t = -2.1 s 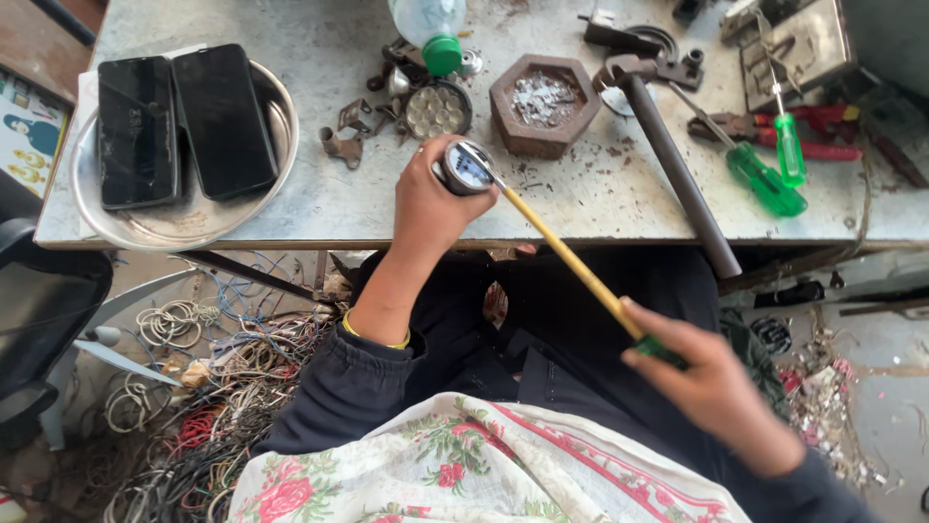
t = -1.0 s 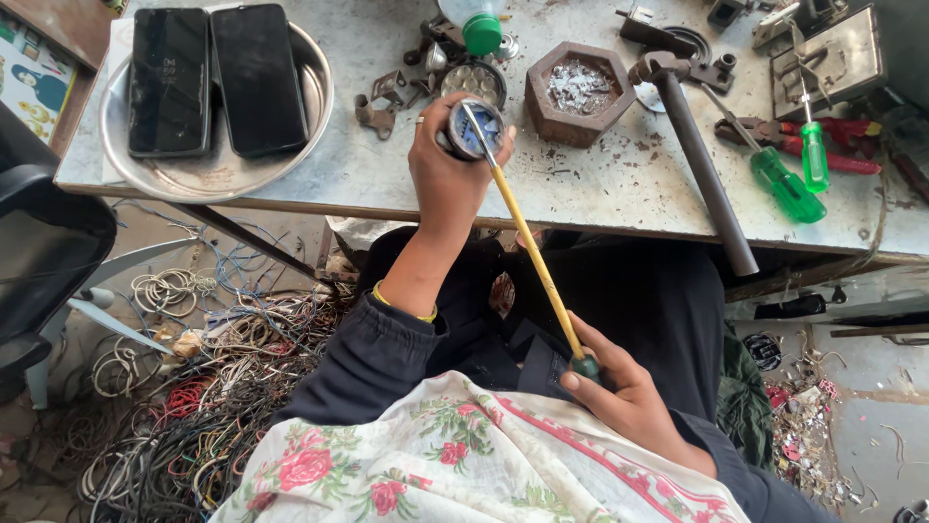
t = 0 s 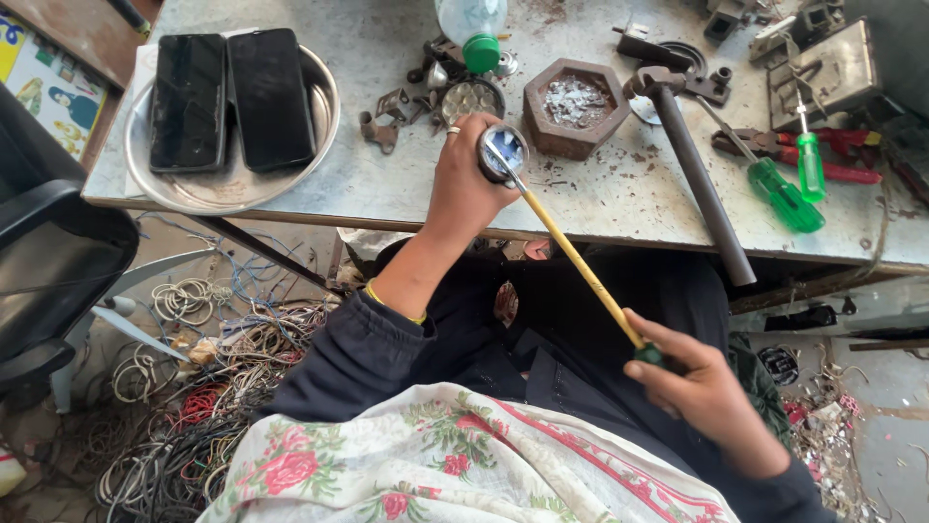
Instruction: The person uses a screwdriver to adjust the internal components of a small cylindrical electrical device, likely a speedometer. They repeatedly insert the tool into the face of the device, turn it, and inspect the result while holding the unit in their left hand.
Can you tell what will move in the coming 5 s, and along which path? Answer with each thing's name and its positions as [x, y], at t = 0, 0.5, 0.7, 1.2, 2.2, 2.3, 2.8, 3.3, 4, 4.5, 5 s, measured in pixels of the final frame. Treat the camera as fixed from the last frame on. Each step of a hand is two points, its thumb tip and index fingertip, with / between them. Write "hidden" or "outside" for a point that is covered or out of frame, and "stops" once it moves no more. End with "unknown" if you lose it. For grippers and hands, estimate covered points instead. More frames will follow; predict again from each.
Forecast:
small cylindrical speedometer with blue dial: [501, 153] [481, 151] [474, 147] [472, 186] [421, 142] [441, 149] [438, 180] [422, 178] [435, 193] [436, 193] [445, 170]
long screwdriver with yellow shaft and green handle: [586, 273] [550, 277] [534, 281] [599, 286] [527, 262] [554, 263] [586, 281] [579, 284] [585, 292] [581, 292] [560, 286]
left hand: [524, 180]/[502, 132] [508, 166]/[476, 131] [503, 160]/[471, 130] [474, 228]/[494, 162] [455, 168]/[438, 147] [473, 182]/[459, 152] [464, 216]/[472, 182] [448, 214]/[457, 179] [456, 231]/[484, 141] [462, 231]/[472, 188] [484, 189]/[462, 142]
right hand: [630, 376]/[629, 316] [577, 383]/[579, 324] [554, 388]/[559, 329] [658, 378]/[651, 321] [565, 366]/[560, 308] [595, 364]/[590, 304] [651, 376]/[638, 317] [642, 381]/[628, 320] [654, 383]/[640, 325] [652, 384]/[637, 325] [621, 385]/[610, 327]

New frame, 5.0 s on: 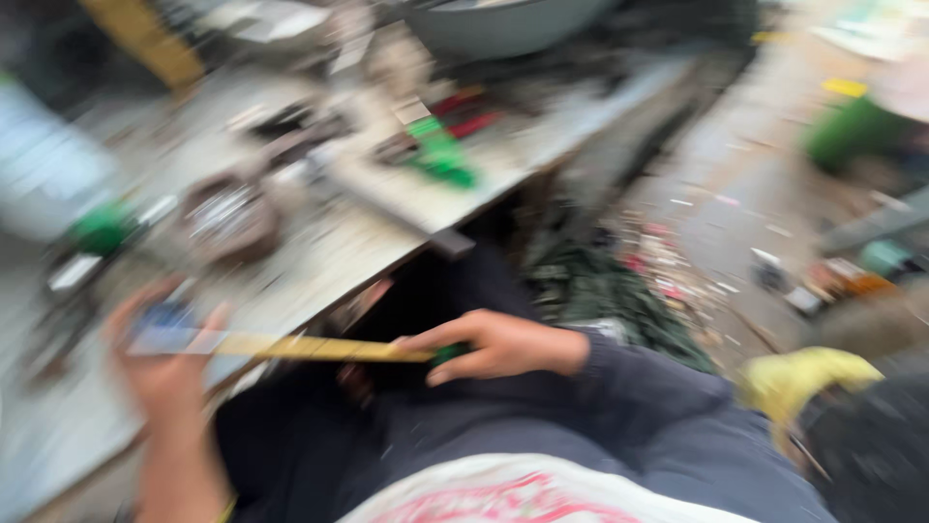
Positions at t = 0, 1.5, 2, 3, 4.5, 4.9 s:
small cylindrical speedometer with blue dial: [164, 328] [186, 306] [227, 327] [190, 299] [157, 297] [201, 303]
long screwdriver with yellow shaft and green handle: [331, 349] [361, 343] [400, 318] [341, 335] [431, 242] [329, 281]
left hand: [222, 314]/[162, 293] [229, 288]/[172, 286] [275, 366]/[225, 266] [242, 282]/[169, 281] [212, 272]/[134, 279] [256, 271]/[161, 283]
right hand: [438, 382]/[400, 345] [456, 386]/[422, 343] [500, 333]/[454, 305] [439, 379]/[404, 340] [525, 288]/[496, 243] [398, 271]/[361, 251]

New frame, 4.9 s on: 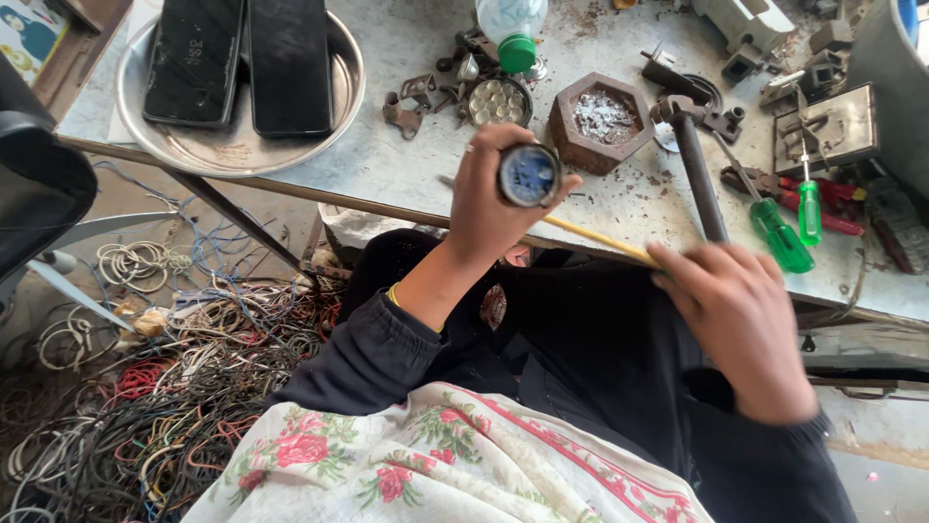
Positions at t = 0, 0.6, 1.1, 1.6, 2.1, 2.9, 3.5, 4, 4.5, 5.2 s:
small cylindrical speedometer with blue dial: [528, 176] [549, 178] [549, 182] [541, 178] [515, 167] [546, 372] outside outside [499, 368] [487, 334]
long screwdriver with yellow shaft and green handle: [617, 245] [562, 204] stops
thin metal bezel ring: hidden [571, 174] [580, 177] [581, 158] [549, 132] [596, 388] outside outside [752, 365] outside
left hand: [580, 190]/[527, 140] [578, 200]/[544, 139] [568, 206]/[550, 143] [567, 207]/[542, 145] [552, 186]/[509, 135] [556, 436]/[577, 362] outside/[602, 509] outside/[591, 488] [548, 404]/[518, 337] [529, 364]/[505, 304]
right hand: [660, 286]/[652, 245] [563, 203]/[580, 194] [587, 195]/[597, 197] [607, 150]/[615, 152] [560, 166]/[556, 159] [629, 406]/[614, 349] outside outside [892, 435]/[866, 453] outside

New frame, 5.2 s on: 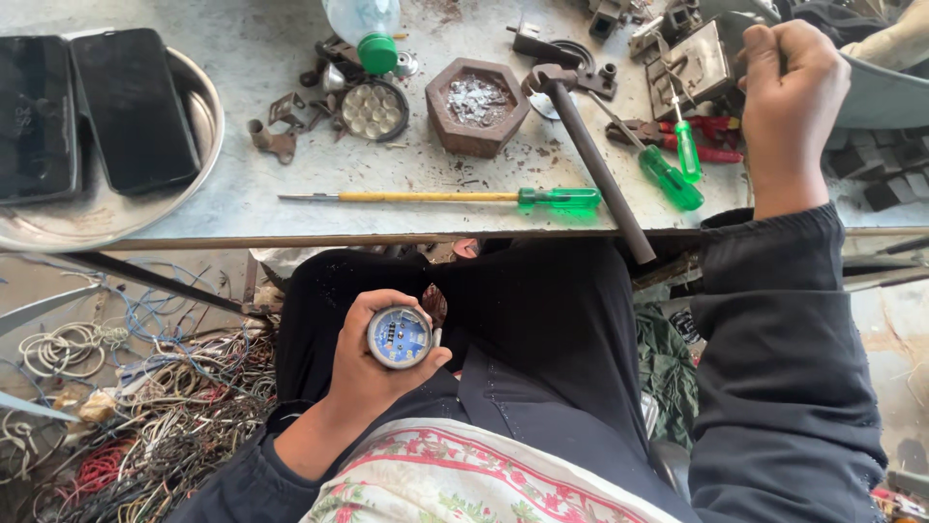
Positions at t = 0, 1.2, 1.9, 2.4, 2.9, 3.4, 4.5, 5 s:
small cylindrical speedometer with blue dial: [399, 337] [472, 340] [491, 380] [501, 375] [493, 378] [488, 390] [490, 345] [490, 344]
left hand: [446, 355]/[409, 306] [511, 384]/[468, 275] [500, 457]/[493, 301] [511, 440]/[502, 305] [510, 442]/[511, 349] [503, 474]/[517, 367] [510, 389]/[493, 313] [513, 386]/[495, 312]
right hand: [752, 41]/[758, 64] [508, 361]/[492, 326] [505, 432]/[493, 336] [507, 430]/[508, 331] [492, 423]/[511, 358] [496, 443]/[485, 393] [494, 379]/[497, 356] [501, 371]/[505, 360]

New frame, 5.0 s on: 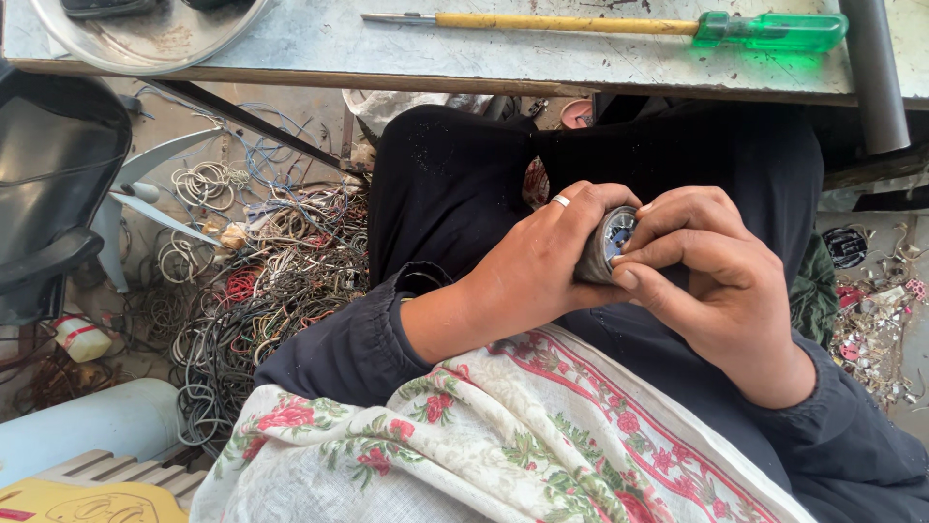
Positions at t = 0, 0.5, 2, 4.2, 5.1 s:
small cylindrical speedometer with blue dial: [614, 241] [613, 238] [494, 39] hidden outside
long screwdriver with yellow shaft and green handle: [589, 25] [589, 25] [792, 77] hidden hidden
left hand: [632, 295]/[630, 202] [618, 284]/[626, 194] [552, 74]/outside unknown
right hand: [622, 277]/[630, 264] [624, 269]/[634, 254] [857, 206]/[870, 137] [510, 81]/[505, 36] [565, 55]/[569, 13]

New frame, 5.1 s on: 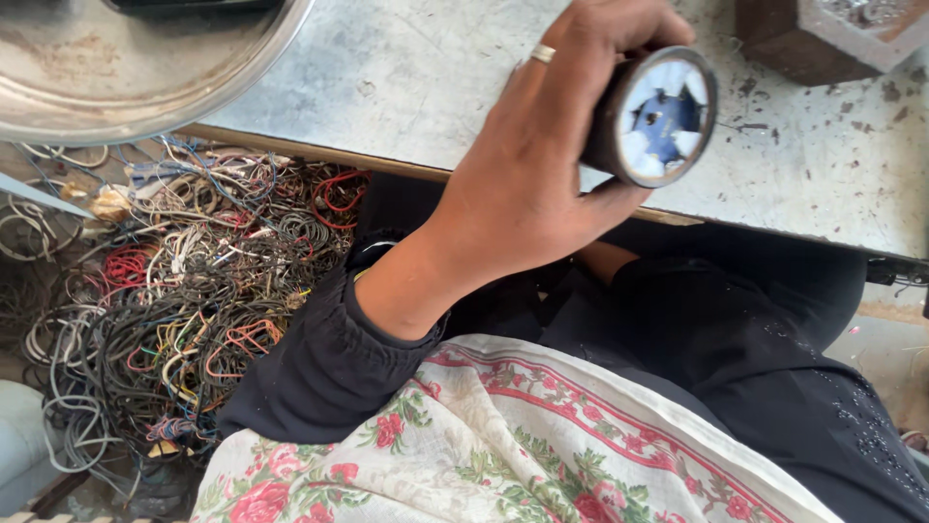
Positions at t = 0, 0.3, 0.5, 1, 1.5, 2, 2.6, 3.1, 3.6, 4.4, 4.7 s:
small cylindrical speedometer with blue dial: [656, 118] [639, 116] [619, 117] [513, 116] outside outside outside [648, 145] [688, 142] [674, 134] [675, 137]
long screwdriver with yellow shaft and green handle: hidden hidden hidden [561, 175] [495, 245] outside outside [802, 284] [766, 288] [786, 295] [790, 300]
left hand: [643, 176]/[644, 58] [651, 167]/[633, 59] [650, 170]/[619, 55] [589, 139]/[503, 53] outside unknown
right hand: [572, 117]/[580, 69] [554, 142]/[561, 95] [544, 161]/[551, 115] [566, 188]/[578, 141] [568, 247]/[556, 227] outside [609, 104]/[633, 30] [839, 385]/[858, 327] [846, 403]/[844, 345] [867, 400]/[866, 356] [869, 406]/[870, 362]

